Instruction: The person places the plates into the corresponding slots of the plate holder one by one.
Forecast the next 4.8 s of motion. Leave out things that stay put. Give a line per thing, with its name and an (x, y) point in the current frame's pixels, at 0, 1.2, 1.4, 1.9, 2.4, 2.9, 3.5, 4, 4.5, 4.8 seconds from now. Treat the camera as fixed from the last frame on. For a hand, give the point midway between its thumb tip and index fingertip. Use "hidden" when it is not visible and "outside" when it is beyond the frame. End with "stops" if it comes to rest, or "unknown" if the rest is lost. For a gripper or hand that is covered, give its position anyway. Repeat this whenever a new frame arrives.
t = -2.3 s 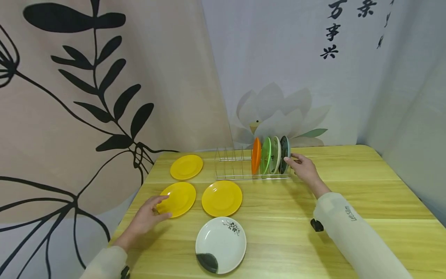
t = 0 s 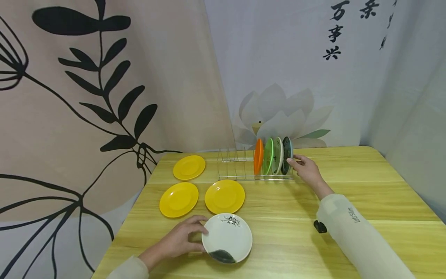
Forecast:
white plate with dark ink pattern: (227, 238) (232, 176) (233, 168) (234, 149) (246, 140) (250, 149) (250, 157) stops
left hand: (204, 243) (214, 178) (217, 172) (221, 155) (237, 148) (245, 155) (237, 155) (219, 148) (212, 178) (207, 194)

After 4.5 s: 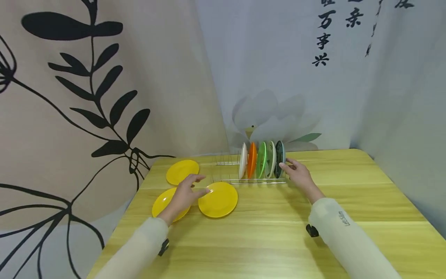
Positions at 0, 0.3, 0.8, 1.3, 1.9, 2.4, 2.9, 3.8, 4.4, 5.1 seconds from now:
yellow plate: (218, 199) (218, 199) (217, 200) (217, 200) (218, 200) (218, 199) (220, 199) (214, 189) (219, 175) (226, 149)
left hand: (206, 182) (200, 198) (202, 207) (204, 209) (202, 209) (204, 210) (205, 211) (206, 194) (208, 174) (218, 150)

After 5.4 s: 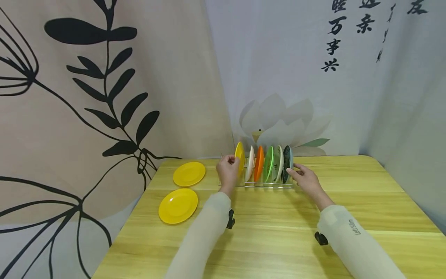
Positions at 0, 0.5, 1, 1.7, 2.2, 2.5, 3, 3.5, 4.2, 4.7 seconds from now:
left hand: (232, 159) (234, 164) (218, 162) (174, 188) (160, 207) (160, 213) (162, 215) (165, 215) (169, 214) (173, 214)

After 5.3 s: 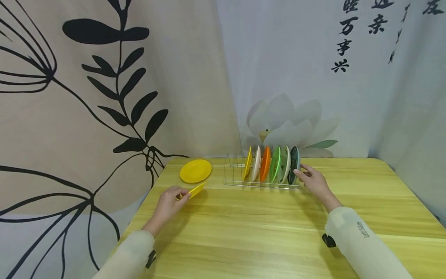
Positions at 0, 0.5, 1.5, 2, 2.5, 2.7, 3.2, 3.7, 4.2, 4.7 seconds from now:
yellow plate: (194, 191) (205, 184) (235, 150) (238, 157) (239, 163) stops
left hand: (186, 195) (197, 172) (226, 141) (232, 149) (225, 153) (215, 155) (197, 172) (191, 179) stops

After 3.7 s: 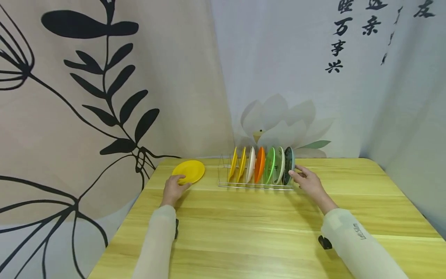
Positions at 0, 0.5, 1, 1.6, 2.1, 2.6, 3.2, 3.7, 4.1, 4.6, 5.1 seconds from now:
yellow plate: (189, 172) (190, 171) (189, 170) (189, 169) (188, 165) (184, 165) (194, 153) (216, 148) (221, 157) (224, 164) (225, 165)
left hand: (184, 180) (186, 180) (186, 181) (186, 180) (184, 171) (178, 161) (184, 147) (206, 142) (214, 150) (219, 161) (210, 163)

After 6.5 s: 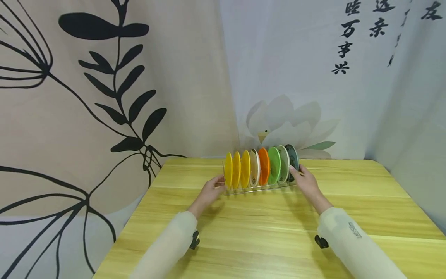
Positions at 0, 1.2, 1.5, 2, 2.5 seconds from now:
white plate with dark ink pattern: (255, 167) (259, 166) (259, 167) (262, 166) (265, 164)
yellow plate: (245, 169) (250, 173) (250, 174) (255, 173) (262, 170)
yellow plate: (236, 170) (241, 178) (241, 178) (248, 179) (258, 176)
yellow plate: (229, 170) (231, 181) (231, 182) (237, 188) (252, 196)
wire plate rack: (260, 178) (259, 185) (259, 185) (259, 189) (263, 193)
left hand: (222, 180) (218, 175) (220, 176) (223, 184) (233, 197)
right hand: (290, 164) (268, 173) (265, 174) (269, 171) (275, 166)

